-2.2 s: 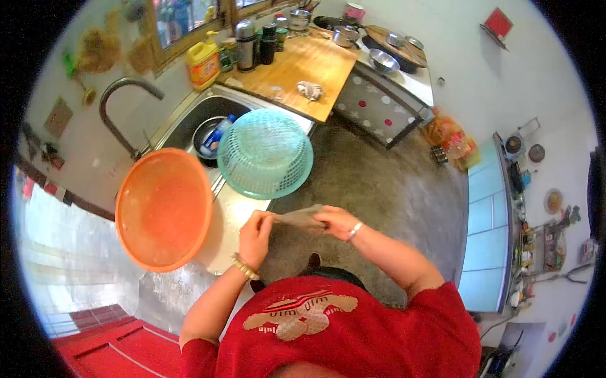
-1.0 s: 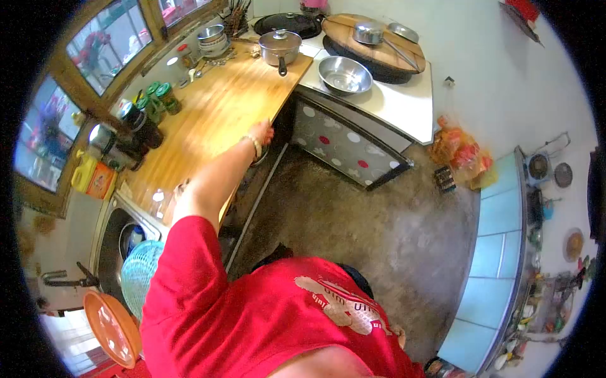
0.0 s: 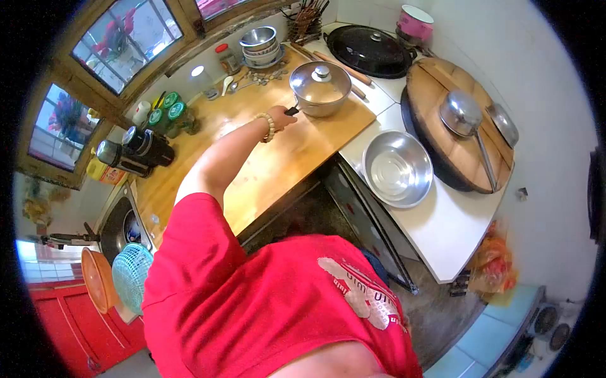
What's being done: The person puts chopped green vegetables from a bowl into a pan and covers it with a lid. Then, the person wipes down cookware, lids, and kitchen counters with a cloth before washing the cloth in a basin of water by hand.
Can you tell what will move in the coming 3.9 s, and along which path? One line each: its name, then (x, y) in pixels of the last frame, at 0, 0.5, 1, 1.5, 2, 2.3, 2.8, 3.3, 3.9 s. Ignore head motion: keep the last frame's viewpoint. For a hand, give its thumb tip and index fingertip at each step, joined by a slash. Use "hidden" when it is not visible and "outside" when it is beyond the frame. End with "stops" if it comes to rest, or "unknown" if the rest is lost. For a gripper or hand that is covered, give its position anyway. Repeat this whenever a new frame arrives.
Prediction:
grey-brown cleaning cloth: hidden hidden hidden hidden (406, 312) (416, 287) (439, 223) (439, 156) (401, 49)
saucepan with glass lid and black handle: (320, 88) (290, 79) (286, 76) stops
wide stainless steel basin: (398, 168) (398, 168) (398, 168) (397, 169) (371, 169) (325, 167) (247, 162) (241, 163) (258, 163)
left hand: (297, 120)/(288, 122) (264, 109)/(259, 110) (258, 95)/(251, 90) (371, 175)/(368, 177) (340, 171)/(341, 173) (289, 177)/(289, 178) (218, 185)/(220, 185) (211, 184)/(214, 186) (236, 103)/(236, 95)
right hand: (409, 316)/(404, 317) (401, 308)/(395, 307) (402, 305)/(397, 303) (396, 317)/(394, 313) (411, 310)/(408, 307) (427, 290)/(426, 283) (455, 233)/(451, 218) (447, 173)/(453, 144) (400, 46)/(405, 43)

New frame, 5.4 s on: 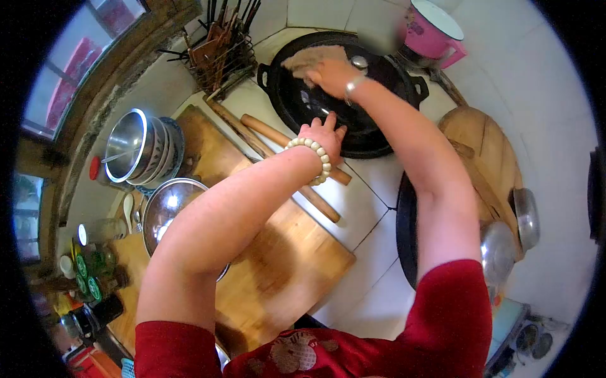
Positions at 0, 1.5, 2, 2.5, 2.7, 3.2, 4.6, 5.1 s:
grey-brown cleaning cloth: (311, 60) (400, 83) (351, 78) (285, 80) (296, 99) (385, 143) (393, 71) (353, 130)
left hand: (339, 161)/(344, 129) (339, 171)/(335, 131) (321, 151)/(328, 136) (318, 159)/(323, 145) (316, 180)/(314, 172) (286, 140)/(296, 116) (303, 161)/(322, 129) (271, 235)/(287, 196)
right hand: (320, 77)/(319, 75) (395, 66)/(402, 73) (328, 31)/(337, 34) (291, 107)/(290, 104) (315, 132)/(309, 129) (397, 148)/(394, 142) (386, 85)/(388, 82) (372, 138)/(374, 135)

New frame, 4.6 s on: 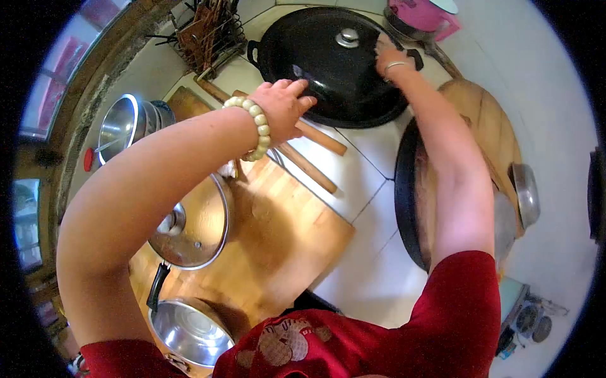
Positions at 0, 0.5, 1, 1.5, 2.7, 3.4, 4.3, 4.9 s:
grey-brown cleaning cloth: (386, 43) (347, 98) (376, 338) (368, 337) (487, 235) (509, 239) (468, 206) (510, 236)
long-handled steel ladle pot: (504, 222) (504, 222) (504, 222) (480, 209) (488, 310) (479, 333) (488, 328) (471, 338)
left hand: (296, 131)/(314, 98) (265, 203)/(280, 162) (385, 376)/(397, 342) (363, 345)/(375, 326) (473, 260)/(480, 249) (503, 255)/(509, 246) (458, 227)/(464, 218) (507, 257)/(511, 248)
right hand: (379, 56)/(381, 53) (366, 106)/(368, 104) (385, 372)/(379, 356) (484, 286)/(497, 275) (459, 343)/(462, 342) (441, 361)/(442, 363) (451, 352)/(449, 354) (432, 363)/(431, 366)

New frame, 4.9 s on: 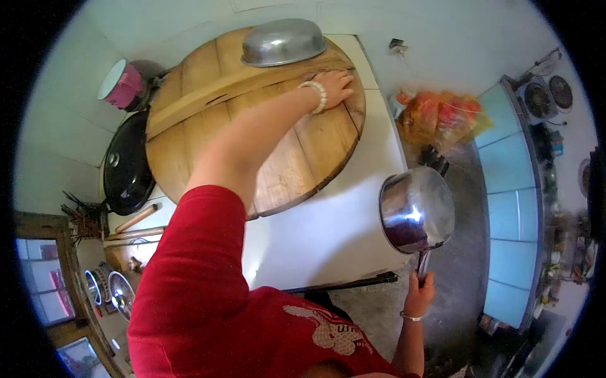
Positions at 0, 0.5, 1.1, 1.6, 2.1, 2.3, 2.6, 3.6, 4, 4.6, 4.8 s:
grey-brown cleaning cloth: (327, 76) (313, 145) (232, 156) (177, 168) (150, 122) (154, 119) (162, 115) (216, 76) (240, 62) (154, 92) (160, 106)
long-handled steel ladle pot: (417, 210) (397, 181) (394, 180) (298, 143) (198, 143) (198, 143) (251, 128) stops
dull steel bowl: (283, 43) (283, 43) (283, 43) (283, 43) (283, 43) (283, 43) (278, 42) (407, 82) (306, 90) (208, 153) (212, 155)
left hand: (349, 92)/(350, 78) (288, 185)/(303, 170) (351, 89)/(354, 85) (170, 178)/(172, 175) (147, 133)/(146, 123) (153, 131)/(155, 117) (158, 120)/(166, 104) (348, 79)/(349, 76) (248, 60)/(248, 59) (151, 90)/(146, 93) (156, 109)/(151, 105)
right hand: (414, 274)/(419, 277) (412, 249)/(418, 249) (405, 256)/(412, 254) (367, 190)/(375, 179) (274, 139)/(277, 125) (271, 115)/(279, 109) (303, 52)/(303, 58) (441, 127)/(442, 128) (365, 115)/(367, 108) (241, 142)/(242, 145) (263, 150)/(266, 148)

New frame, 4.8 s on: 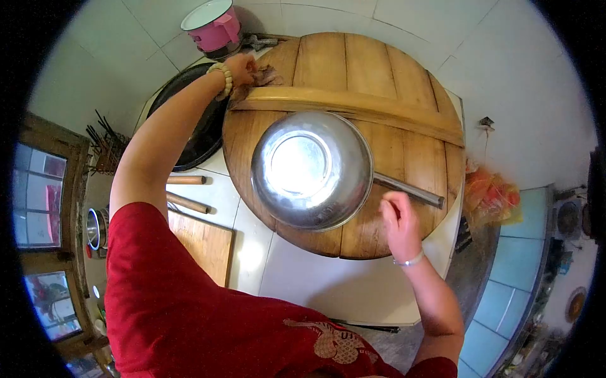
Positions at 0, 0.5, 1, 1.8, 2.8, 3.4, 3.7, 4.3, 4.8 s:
grey-brown cleaning cloth: (261, 76) (388, 95) (416, 98) (315, 75) (385, 75) (424, 91) (396, 64) (423, 90) (441, 110)
left hand: (256, 77)/(250, 68) (407, 108)/(405, 102) (407, 100)/(409, 101) (342, 65)/(340, 65) (369, 80)/(369, 77) (420, 82)/(420, 80) (388, 63)/(387, 61) (431, 85)/(429, 83) (445, 111)/(442, 109)
right hand: (383, 206)/(384, 204) (387, 226)/(391, 216) (387, 229)/(391, 220) (387, 228)/(388, 216) (389, 232)/(389, 216) (388, 231)/(389, 218) (388, 233)/(390, 221) (391, 234)/(393, 219) (392, 230)/(396, 221)

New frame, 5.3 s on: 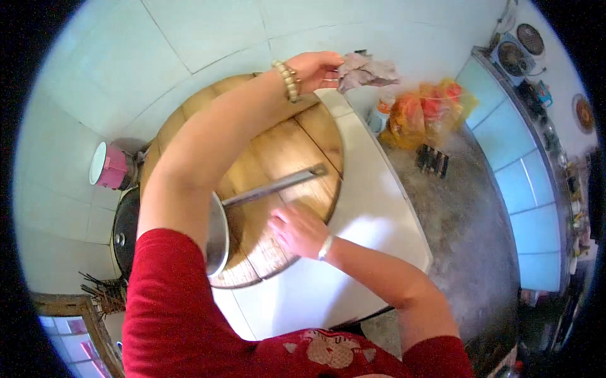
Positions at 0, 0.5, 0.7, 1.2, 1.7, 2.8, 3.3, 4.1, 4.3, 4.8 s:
grey-brown cleaning cloth: (365, 73) (406, 270) (412, 300) (310, 281) (335, 244) (331, 86) (245, 94) (289, 98) (302, 99) (337, 105)
left hand: (341, 58)/(347, 65) (407, 260)/(404, 258) (407, 294)/(407, 294) (319, 282)/(302, 275) (345, 251)/(330, 238) (361, 149)/(344, 144) (358, 154)/(339, 160) (360, 153)/(351, 166) (359, 153)/(348, 164) (356, 149)/(339, 152)
right hand: (275, 231)/(278, 225) (362, 308)/(359, 303) (431, 329)/(430, 325) (463, 339)/(463, 338) (505, 284)/(504, 283) (358, 102)/(343, 97) (249, 101)/(239, 101) (222, 112)/(213, 113) (228, 107)/(218, 107) (351, 101)/(336, 102)

